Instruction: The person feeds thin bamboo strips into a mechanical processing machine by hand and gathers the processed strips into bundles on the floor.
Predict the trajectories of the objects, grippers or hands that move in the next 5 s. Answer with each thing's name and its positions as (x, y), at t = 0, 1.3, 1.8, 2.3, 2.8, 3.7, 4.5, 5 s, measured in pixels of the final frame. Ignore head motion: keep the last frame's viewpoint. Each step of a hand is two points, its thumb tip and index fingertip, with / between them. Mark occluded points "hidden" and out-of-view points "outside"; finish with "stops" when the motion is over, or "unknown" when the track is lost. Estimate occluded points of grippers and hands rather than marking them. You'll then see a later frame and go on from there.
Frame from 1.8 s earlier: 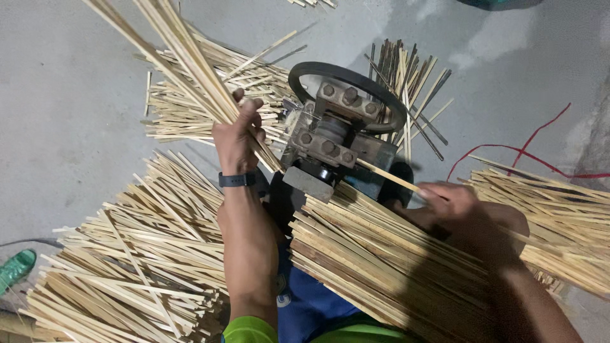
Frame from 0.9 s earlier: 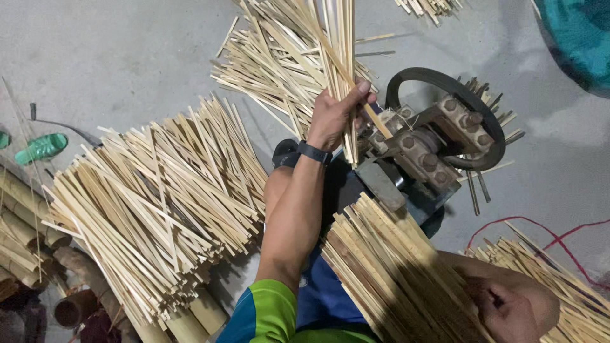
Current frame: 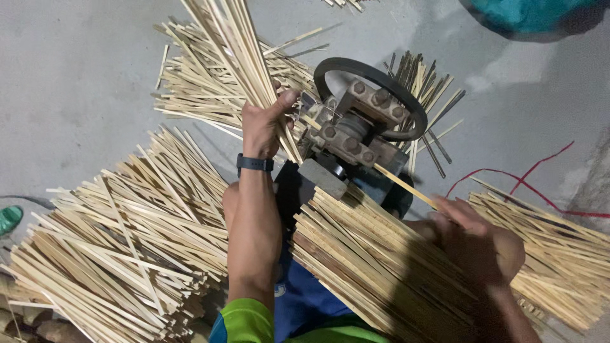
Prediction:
thick bundle of bamboo strips: (250, 71) (250, 76) (200, 76) (245, 81) (210, 79) (235, 79) (245, 77) (213, 77)
single bamboo strip: hidden hidden (453, 213) (244, 72) hidden hidden hidden hidden
left hand: (291, 94)/(281, 86) (286, 95)/(280, 91) (240, 83)/(242, 88) (280, 94)/(282, 92) (250, 86)/(242, 77) (275, 93)/(271, 87) (284, 93)/(280, 94) (244, 83)/(242, 80)
right hand: (449, 221)/(442, 205) (458, 244)/(454, 229) (450, 215)/(444, 208) (427, 248)/(423, 235) (483, 232)/(475, 227) (478, 245)/(471, 230) (426, 250)/(421, 238) (434, 248)/(430, 232)

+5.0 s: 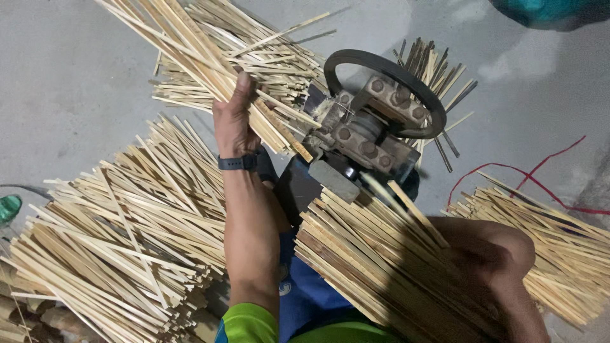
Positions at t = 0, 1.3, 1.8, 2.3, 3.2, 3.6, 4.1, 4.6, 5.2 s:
thick bundle of bamboo strips: (210, 69) (200, 69) (244, 69) (240, 66) (244, 65) (196, 69) (239, 66) (208, 61) (240, 65)
single bamboo strip: hidden hidden (446, 206) (257, 74) hidden hidden hidden hidden hidden
left hand: (243, 75)/(241, 71) (243, 75)/(247, 79) (287, 93)/(269, 78) (274, 79)/(269, 79) (282, 79)/(282, 78) (238, 75)/(232, 67) (286, 92)/(276, 81) (245, 77)/(246, 70) (281, 83)/(279, 78)
right hand: (439, 246)/(436, 229) (490, 232)/(489, 238) (440, 212)/(432, 200) (483, 255)/(489, 227) (450, 245)/(447, 228) (490, 246)/(493, 234) (456, 235)/(462, 214) (475, 237)/(470, 222) (462, 251)/(455, 233)

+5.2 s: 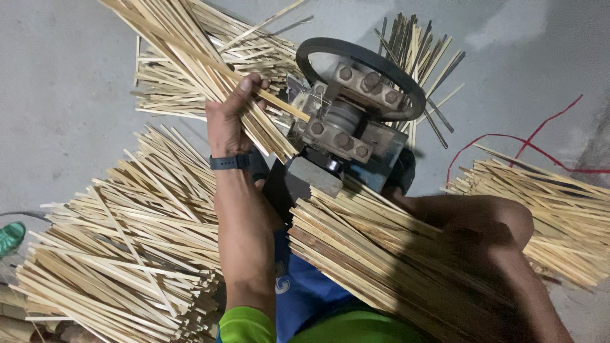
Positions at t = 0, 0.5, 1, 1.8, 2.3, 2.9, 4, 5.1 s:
thick bundle of bamboo strips: (208, 69) (185, 71) (194, 73) (197, 68) (210, 67) (198, 64) (201, 66) (209, 70)
single bamboo strip: hidden (451, 196) (230, 81) hidden hidden hidden hidden hidden
single bamboo strip: hidden hidden hidden (453, 199) (210, 67) hidden hidden hidden
left hand: (251, 82)/(251, 77) (235, 80)/(229, 77) (239, 79)/(238, 76) (250, 92)/(236, 77) (254, 89)/(254, 88) (246, 89)/(231, 77) (247, 88)/(243, 77) (253, 87)/(247, 85)
right hand: (460, 231)/(452, 213) (446, 212)/(444, 186) (477, 239)/(481, 225) (465, 214)/(468, 200) (474, 236)/(477, 215) (461, 220)/(458, 201) (448, 223)/(444, 210) (445, 231)/(444, 210)

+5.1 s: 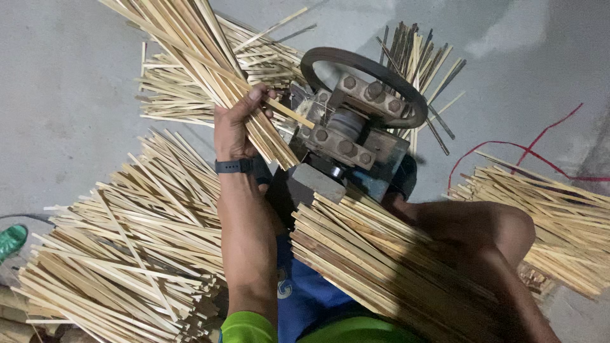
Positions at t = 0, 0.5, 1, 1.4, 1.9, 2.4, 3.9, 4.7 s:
thick bundle of bamboo strips: (214, 74) (168, 73) (183, 53) (191, 49) (153, 45) (219, 52) hidden hidden
stack of flat bamboo strips: (391, 269) (391, 269) (391, 269) (391, 269) (391, 269) (391, 269) (387, 242) (391, 267)
single bamboo strip: hidden (454, 191) (386, 172) (178, 51) hidden hidden hidden hidden
single bamboo strip: hidden hidden hidden hidden (460, 185) (305, 128) hidden hidden
left hand: (258, 90)/(252, 89) (228, 94)/(225, 89) (255, 104)/(231, 87) (258, 96)/(259, 88) (233, 89)/(226, 84) (268, 111)/(268, 102) (400, 237)/(392, 203) (453, 277)/(449, 253)
right hand: (448, 234)/(448, 213) (511, 217)/(506, 218) (451, 220)/(443, 206) (431, 241)/(426, 231) (461, 199)/(458, 189) (421, 203)/(423, 186) (549, 191)/(542, 188) (439, 238)/(437, 212)

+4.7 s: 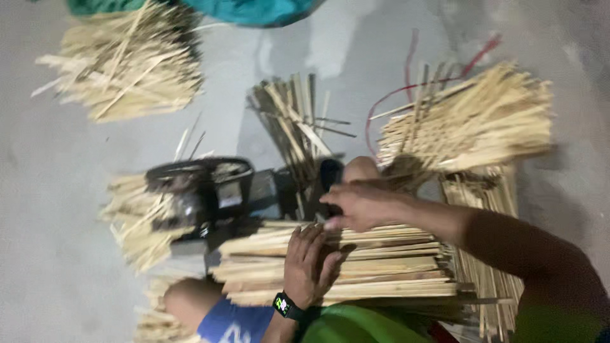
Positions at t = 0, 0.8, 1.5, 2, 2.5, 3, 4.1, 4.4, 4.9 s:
stack of flat bamboo strips: (338, 265) (331, 263) (332, 253) (317, 258) stops
thin bundle of bamboo strips: hidden hidden hidden hidden hidden hidden (113, 219) (115, 210) (94, 228)
brown-streaked bamboo strip: hidden (293, 245) (300, 210) (329, 178) (319, 179) (223, 195) hidden hidden hidden
left hand: (337, 254)/(326, 235) (302, 301)/(266, 278) (248, 253)/(207, 244) (180, 248)/(164, 245) (132, 201)/(133, 199) (127, 203)/(132, 194) (115, 207)/(127, 202) (114, 207)/(130, 197) (96, 225)/(111, 215)
right hand: (329, 224)/(323, 204) (325, 238)/(318, 224) (317, 219)/(317, 204) (329, 178)/(337, 179) (312, 183)/(319, 182) (300, 182)/(289, 171) (272, 194)/(279, 195) (288, 220)/(292, 219) (289, 198)/(292, 196)

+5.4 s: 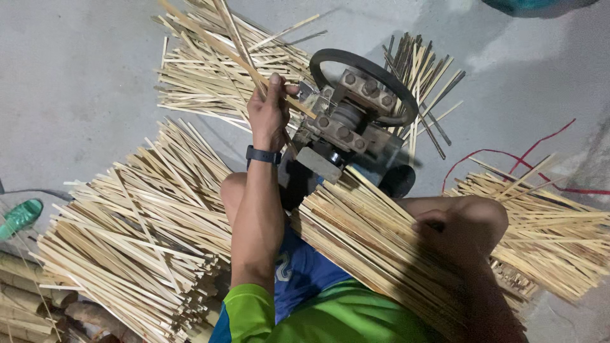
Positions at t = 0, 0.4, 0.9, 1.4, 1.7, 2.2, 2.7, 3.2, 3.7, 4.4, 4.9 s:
thin bundle of bamboo strips: (255, 76) (215, 71) (255, 75) (228, 70) (259, 74) (220, 75) (260, 73) (210, 71) (249, 74) (217, 73) (240, 75)
single bamboo strip: hidden (435, 193) (303, 107) hidden hidden hidden hidden hidden hidden hidden hidden
single bamboo strip: hidden hidden hidden (444, 195) (312, 112) hidden hidden hidden hidden hidden hidden
single bamboo strip: hidden hidden hidden hidden hidden (427, 188) (310, 111) hidden hidden hidden hidden
single bamboo strip: hidden hidden hidden hidden hidden hidden hidden hidden hidden (430, 209) (437, 190)
left hand: (274, 74)/(281, 85) (231, 79)/(249, 83) (278, 77)/(284, 86) (238, 74)/(254, 81) (285, 80)/(290, 87) (232, 75)/(251, 80) (284, 79)/(286, 82) (230, 78)/(245, 87) (276, 82)/(281, 89) (235, 75)/(247, 81) (276, 81)/(269, 80)
right hand: (424, 218)/(421, 216) (443, 197)/(439, 193) (431, 211)/(426, 205) (431, 181)/(427, 177) (431, 201)/(426, 198) (447, 191)/(437, 198) (427, 206)/(422, 202) (450, 199)/(446, 197) (431, 192)/(431, 191) (445, 210)/(444, 209) (444, 195)/(444, 196)

